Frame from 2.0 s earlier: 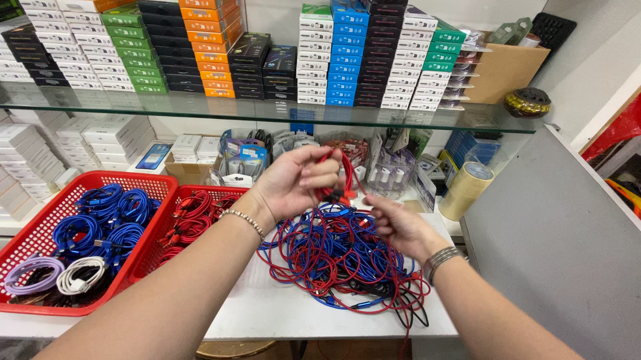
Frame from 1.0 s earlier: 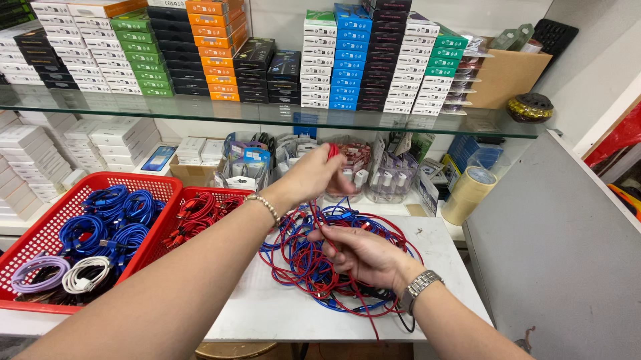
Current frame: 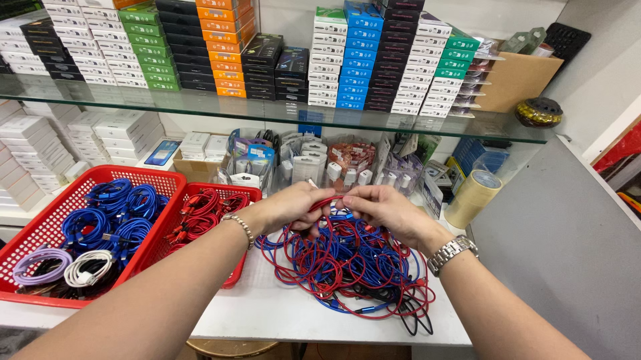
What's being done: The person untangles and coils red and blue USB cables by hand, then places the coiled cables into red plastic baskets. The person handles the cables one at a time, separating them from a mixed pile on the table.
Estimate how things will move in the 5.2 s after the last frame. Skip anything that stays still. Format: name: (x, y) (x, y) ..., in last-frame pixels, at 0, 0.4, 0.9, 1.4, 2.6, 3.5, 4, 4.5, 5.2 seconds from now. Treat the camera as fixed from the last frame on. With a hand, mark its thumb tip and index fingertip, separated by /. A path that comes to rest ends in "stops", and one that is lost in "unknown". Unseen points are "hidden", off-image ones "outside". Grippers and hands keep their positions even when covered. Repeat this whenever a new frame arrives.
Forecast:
red USB cable: (325, 205) (337, 200) (346, 195) (336, 205) (189, 251) (183, 252) stops
blue USB cable: hidden hidden hidden hidden hidden hidden hidden (381, 245) (411, 157)
left hand: (331, 189)/(324, 213) (324, 189)/(332, 194) (328, 186)/(337, 186) (328, 197)/(331, 202) (162, 241)/(160, 234) (259, 196)/(255, 195) (369, 204)/(367, 206) (365, 228)/(368, 230) (392, 199)/(390, 185)
right hand: (343, 202)/(337, 208) (352, 188)/(341, 191) (369, 193)/(358, 190) (360, 197)/(334, 201) (195, 244)/(195, 243) (261, 209)/(265, 203) (392, 225)/(393, 228) (389, 248)/(400, 250) (457, 135)/(438, 147)

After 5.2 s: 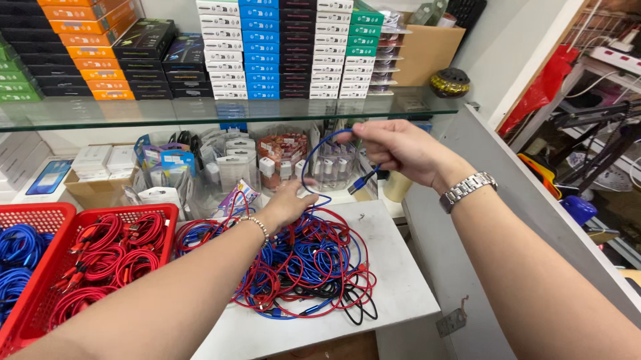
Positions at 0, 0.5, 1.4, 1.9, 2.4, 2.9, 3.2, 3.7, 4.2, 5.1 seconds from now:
blue USB cable: (319, 155) (391, 170) (349, 195) (346, 164) (343, 152) (342, 161) (321, 188) (321, 193) (294, 179) (325, 161)
left hand: (320, 196)/(317, 181) (307, 230)/(303, 213) (344, 187)/(336, 192) (309, 190)/(308, 190) (349, 158)/(340, 155) (292, 176)/(294, 192) (313, 194)/(304, 187) (316, 193)/(309, 197) (281, 189)/(274, 198) (253, 160)/(249, 177)
right hand: (360, 126)/(345, 140) (464, 135)/(443, 139) (354, 193)/(345, 199) (387, 152)/(381, 169) (357, 168)/(345, 173) (395, 162)/(398, 148) (326, 193)/(323, 205) (335, 183)/(328, 166) (313, 185)/(321, 180) (420, 165)/(419, 172)

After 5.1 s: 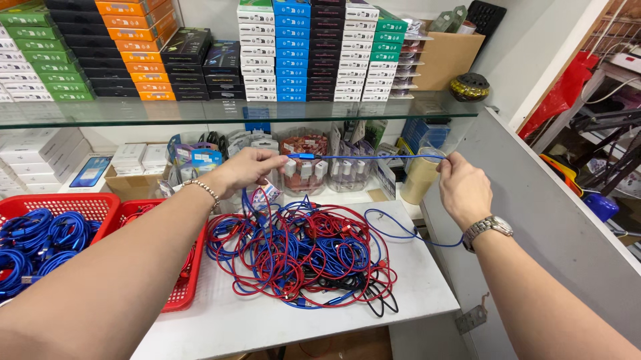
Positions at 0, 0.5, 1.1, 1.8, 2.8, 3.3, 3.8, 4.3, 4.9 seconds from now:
blue USB cable: (351, 157) (319, 181) (295, 178) (223, 153) (194, 165) (161, 154) (268, 190) (297, 172) (275, 181)
left hand: (283, 156)/(279, 172) (295, 165)/(301, 175) (305, 164)/(309, 183) (208, 111)/(222, 114) (148, 129)/(161, 146) (115, 145)/(114, 133) (281, 174)/(282, 189) (309, 162)/(304, 165) (286, 138)/(292, 159)
right hand: (442, 161)/(440, 169) (325, 207)/(321, 201) (316, 184)/(315, 152) (233, 239)/(226, 255) (315, 180)/(317, 190) (294, 220)/(310, 234) (278, 197)/(276, 190) (359, 229)/(348, 227) (302, 192)/(291, 173)

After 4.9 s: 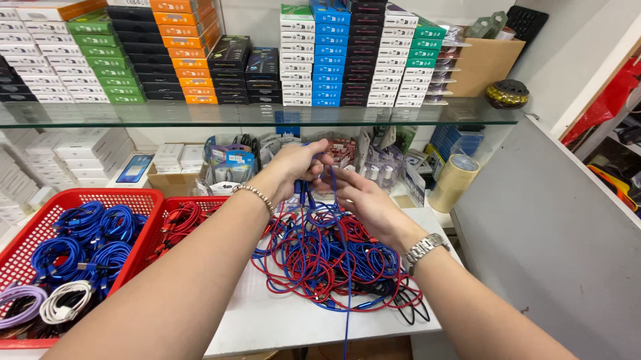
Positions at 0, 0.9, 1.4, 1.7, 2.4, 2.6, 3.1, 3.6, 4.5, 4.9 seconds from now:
blue USB cable: (312, 182) (292, 158) (348, 181) (316, 155) (321, 144) (292, 137) (292, 216) (303, 174) (322, 180) (329, 193)
left hand: (325, 140)/(330, 161) (282, 126)/(295, 126) (343, 145)/(356, 157) (329, 145)/(331, 151) (315, 110)/(325, 113) (305, 136)/(294, 137) (316, 209)/(299, 223) (304, 146)/(311, 152) (316, 148)/(325, 151) (333, 179)/(340, 189)
right hand: (339, 194)/(328, 174) (309, 255)/(304, 275) (390, 169)/(388, 182) (335, 209)/(319, 223) (341, 217)/(326, 225) (332, 226)/(322, 234) (403, 202)/(397, 207) (327, 236)/(317, 225) (336, 217)/(335, 221) (336, 192)/(346, 181)

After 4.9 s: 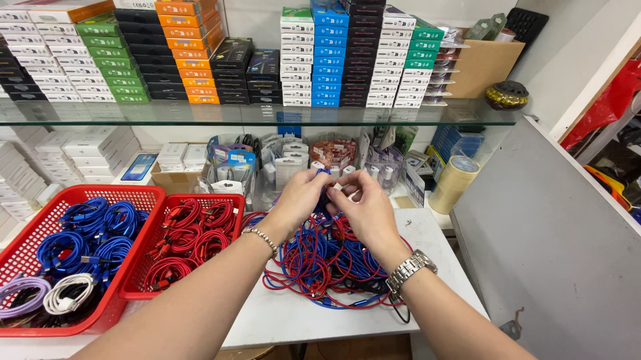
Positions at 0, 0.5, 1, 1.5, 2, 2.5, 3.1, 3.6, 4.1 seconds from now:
blue USB cable: (324, 192) (333, 198) (258, 202) (136, 211) (74, 245) (61, 249) stops
left hand: (328, 178)/(336, 188) (338, 199)/(335, 184) (249, 200)/(237, 192) (109, 215)/(110, 210) (30, 248)/(28, 245) (71, 211)/(72, 213) (254, 188)/(253, 190) (330, 204)/(329, 206) (307, 221)/(305, 223)
right hand: (330, 190)/(341, 180) (336, 193)/(340, 192) (267, 198)/(266, 197) (144, 203)/(144, 203) (80, 234)/(76, 225) (94, 213)/(97, 205) (263, 188)/(260, 187) (358, 224)/(355, 224) (333, 227)/(337, 233)

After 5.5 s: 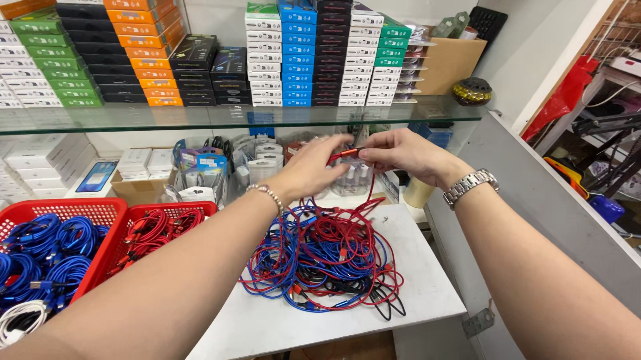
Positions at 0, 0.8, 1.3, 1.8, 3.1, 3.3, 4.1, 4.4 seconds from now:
red USB cable: (356, 165) (333, 171) (317, 171) (298, 185) (367, 188) (372, 200) (327, 170) (331, 209)
left hand: (342, 169)/(340, 136) (334, 170)/(342, 172) (289, 159)/(298, 159) (295, 159)/(305, 165) (355, 206)/(351, 213) (346, 168)/(357, 175) (244, 134)/(254, 144) (320, 160)/(330, 169)
right hand: (363, 157)/(358, 160) (347, 145)/(345, 142) (398, 180)/(393, 181) (382, 171)/(395, 159) (380, 147)/(377, 155) (377, 186)/(370, 189) (443, 222)/(437, 233) (395, 239)/(393, 234)

